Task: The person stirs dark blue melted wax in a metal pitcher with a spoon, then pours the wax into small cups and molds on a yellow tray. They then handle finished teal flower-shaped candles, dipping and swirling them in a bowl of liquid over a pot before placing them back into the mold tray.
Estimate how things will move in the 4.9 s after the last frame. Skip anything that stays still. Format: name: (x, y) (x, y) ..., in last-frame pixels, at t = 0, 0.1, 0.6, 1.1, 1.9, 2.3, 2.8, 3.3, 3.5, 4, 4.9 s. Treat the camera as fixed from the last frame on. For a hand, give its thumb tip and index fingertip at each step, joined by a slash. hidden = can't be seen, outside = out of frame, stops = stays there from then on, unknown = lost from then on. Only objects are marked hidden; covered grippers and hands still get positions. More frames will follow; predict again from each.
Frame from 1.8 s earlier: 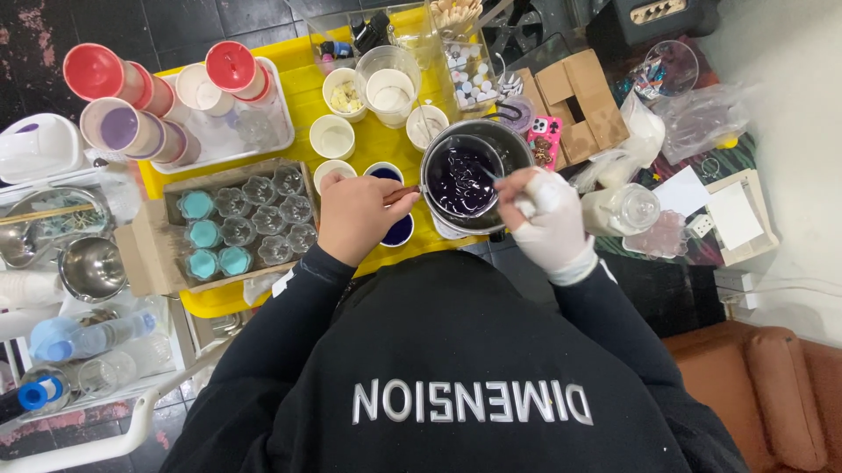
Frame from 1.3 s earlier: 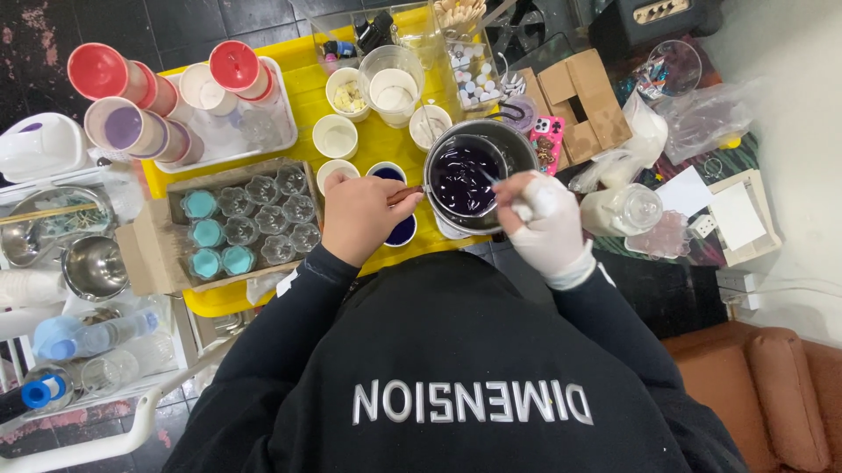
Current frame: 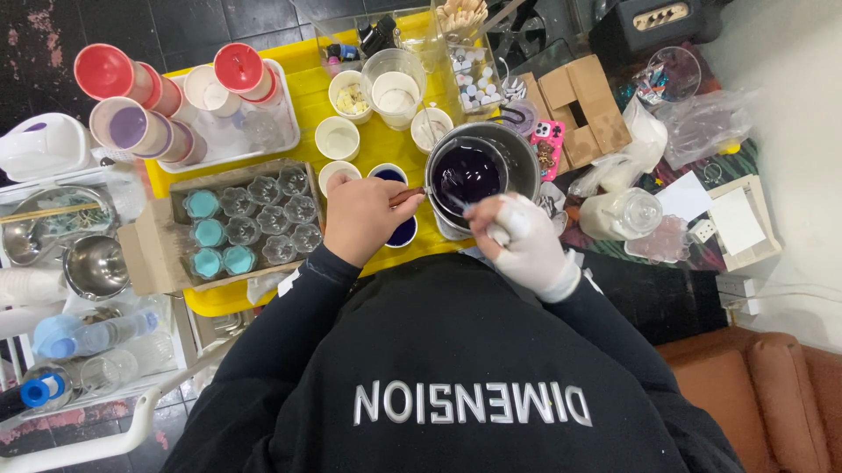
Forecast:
small steel pouring pot with wooden handle: (468, 177) (467, 176) (467, 175) (467, 177) (467, 180) (469, 180) (471, 171) (461, 170) (447, 171) (386, 172) (344, 189)
long metal spoon with white wrapped handle: (476, 214) (476, 196) (526, 191) (534, 190) (557, 192) (595, 195) (600, 186) (578, 191) (572, 193) (548, 201) (485, 237)
left hand: (421, 199)/(410, 197) (420, 198)/(409, 197) (418, 198)/(406, 197) (417, 199)/(404, 199) (417, 202)/(400, 214) (418, 200)/(399, 213) (411, 194)/(399, 207) (403, 194)/(395, 203) (388, 195)/(380, 201) (329, 199)/(326, 202) (291, 220)/(290, 211)
right hand: (477, 232)/(481, 227) (478, 214)/(484, 212) (560, 191)/(571, 182) (570, 189)/(582, 181) (594, 178)/(606, 165) (635, 186)/(645, 183) (662, 181)/(665, 176) (635, 184)/(639, 183) (631, 188)/(635, 183) (600, 193)/(604, 188) (534, 227)/(539, 223)

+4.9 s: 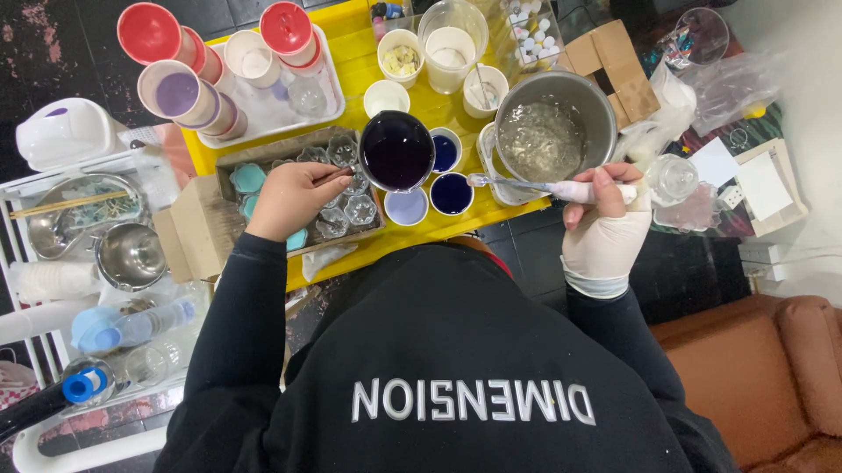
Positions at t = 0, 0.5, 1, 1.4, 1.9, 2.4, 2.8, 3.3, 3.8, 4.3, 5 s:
small steel pouring pot with wooden handle: (396, 151) (394, 154) (394, 154) (395, 153) (397, 156) (398, 157) (397, 158) (382, 117) (377, 97) stops
long metal spoon with white wrapped handle: (550, 188) (538, 191) (525, 189) (519, 189) (519, 189) (519, 189) (517, 189) (528, 179) (528, 183) (537, 165) (526, 169)
left hand: (346, 182)/(341, 175) (346, 187)/(341, 176) (343, 188)/(338, 178) (342, 188)/(338, 175) (347, 189)/(343, 176) (348, 191)/(341, 180) (347, 189)/(342, 180) (334, 162)/(330, 158) (329, 137)/(324, 126) (329, 139)/(325, 128) (329, 144)/(323, 129)
right hand: (605, 173)/(607, 171) (591, 177)/(594, 172) (576, 176)/(580, 169) (570, 175)/(574, 170) (570, 175)/(573, 168) (568, 175)/(571, 168) (567, 173)/(570, 167) (590, 171)/(587, 160) (589, 175)/(587, 167) (598, 181)/(599, 166) (582, 186)/(588, 173)

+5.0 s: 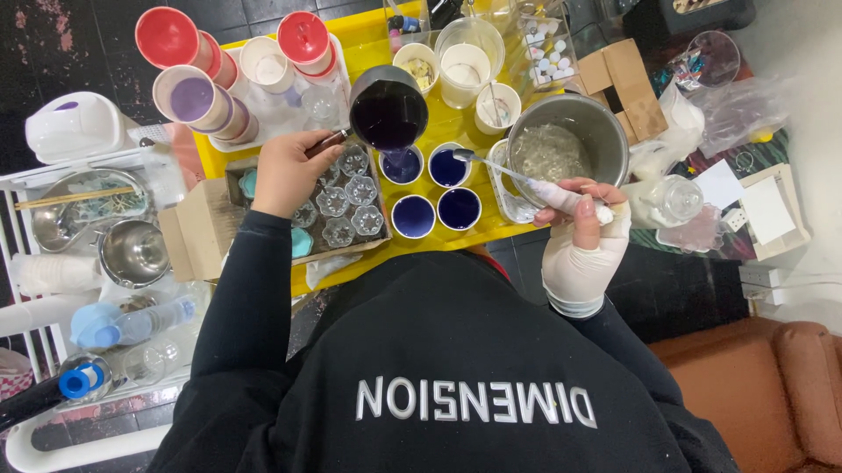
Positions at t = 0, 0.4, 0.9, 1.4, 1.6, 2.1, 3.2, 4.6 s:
small steel pouring pot with wooden handle: (388, 108) (390, 107) (391, 109) (393, 111) (393, 114) (394, 118) (395, 136) (397, 136)
long metal spoon with white wrapped handle: (531, 184) (526, 184) (526, 184) (522, 185) (520, 186) (508, 188) (427, 175) (424, 185)
left hand: (338, 151)/(332, 136) (338, 152)/(333, 133) (341, 153)/(336, 134) (344, 155)/(336, 135) (342, 160)/(336, 137) (344, 166)/(338, 147) (344, 178)/(340, 162) (347, 178)/(342, 162)
right hand: (587, 203)/(592, 191) (580, 205)/(584, 192) (580, 202)/(584, 190) (574, 205)/(578, 190) (572, 204)/(576, 189) (557, 204)/(564, 190) (440, 216)/(422, 206) (441, 224)/(422, 210)

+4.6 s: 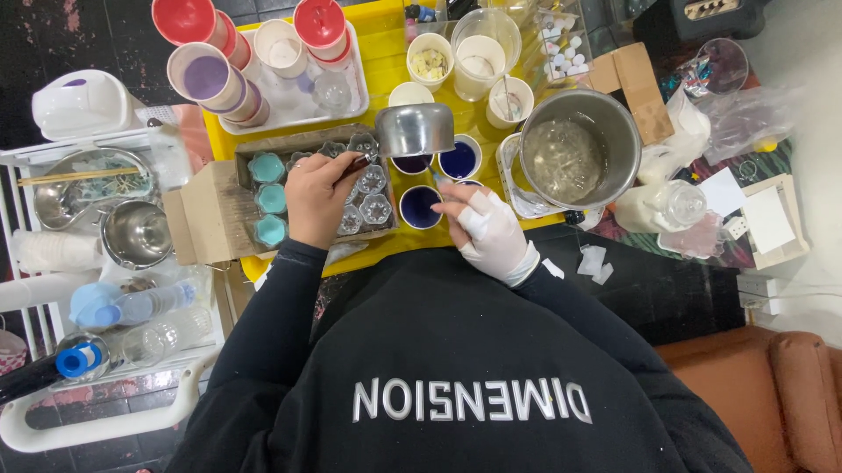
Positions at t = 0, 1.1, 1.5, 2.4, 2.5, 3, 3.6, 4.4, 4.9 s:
long metal spoon with white wrapped handle: (439, 181) (451, 176) (454, 180) (447, 167) (447, 174) (453, 189) (456, 174) stops
left hand: (362, 171)/(358, 155) (361, 170)/(356, 156) (361, 171)/(357, 157) (362, 175)/(358, 159) (361, 174)/(357, 158) (359, 175)/(353, 159) (359, 180)/(352, 164) (359, 191)/(353, 174) (361, 191)/(355, 176)
right hand: (454, 221)/(437, 206) (456, 212)/(446, 199) (459, 212)/(452, 198) (452, 203)/(441, 191) (451, 210)/(440, 199) (458, 218)/(449, 206) (470, 183)/(476, 177) stops

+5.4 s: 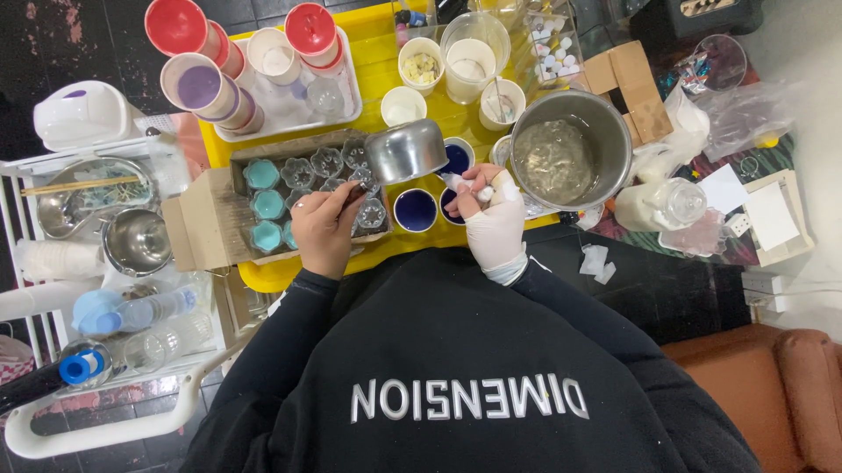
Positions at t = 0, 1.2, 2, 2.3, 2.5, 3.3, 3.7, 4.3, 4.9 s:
small steel pouring pot with wooden handle: (405, 152) (398, 145) (405, 146) (393, 135) (394, 136) (404, 147) (409, 143) (388, 136) (387, 133)
right hand: (462, 189)/(470, 186) (457, 193)/(472, 193) (460, 195)/(474, 194) (452, 211)/(454, 210) (454, 209)/(457, 208) (458, 197)/(473, 197) (460, 196)/(471, 196) (451, 213)/(453, 213) (467, 201)/(477, 198)

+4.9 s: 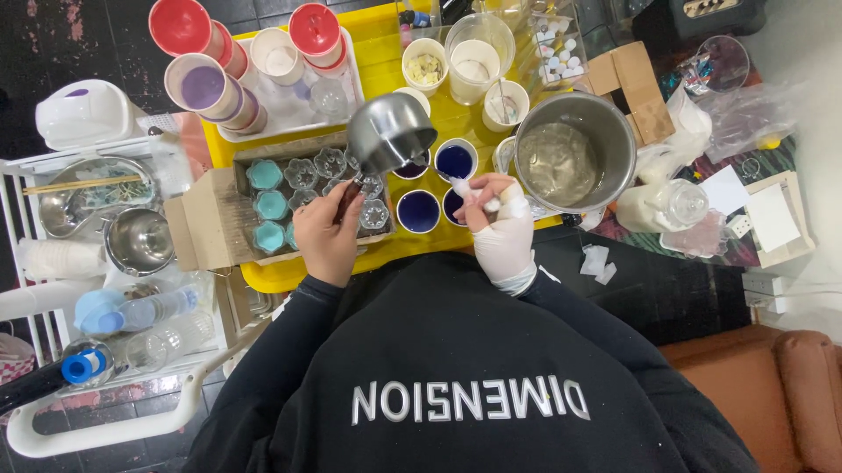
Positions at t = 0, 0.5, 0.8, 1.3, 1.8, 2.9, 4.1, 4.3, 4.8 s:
small steel pouring pot with wooden handle: (391, 133) (471, 137) (538, 149) (530, 153) (523, 159) (519, 153) stops
long metal spoon with white wrapped handle: (460, 187) (627, 151) (677, 141) (655, 144) (598, 161) (542, 177) (560, 162) (571, 146) (621, 141)
teal candle in flower-shaped glass: hidden (287, 233) (287, 233) (287, 233) (287, 233) (287, 233) (285, 230) (294, 216) (460, 192)
left hand: (361, 198)/(352, 181) (402, 190)/(395, 190) (469, 166)/(461, 170) (470, 147)/(456, 156) (460, 147)/(445, 139) (296, 239)/(247, 234) (305, 241)/(264, 226) (314, 224)/(276, 208) (484, 214)/(478, 166)
right hand: (469, 202)/(480, 198) (646, 179)/(679, 179) (706, 176)/(736, 183) (688, 166)/(715, 170) (628, 171)/(655, 157) (542, 178)/(538, 165) (576, 166)/(577, 150) (596, 147)/(620, 126) (687, 150)/(683, 137)

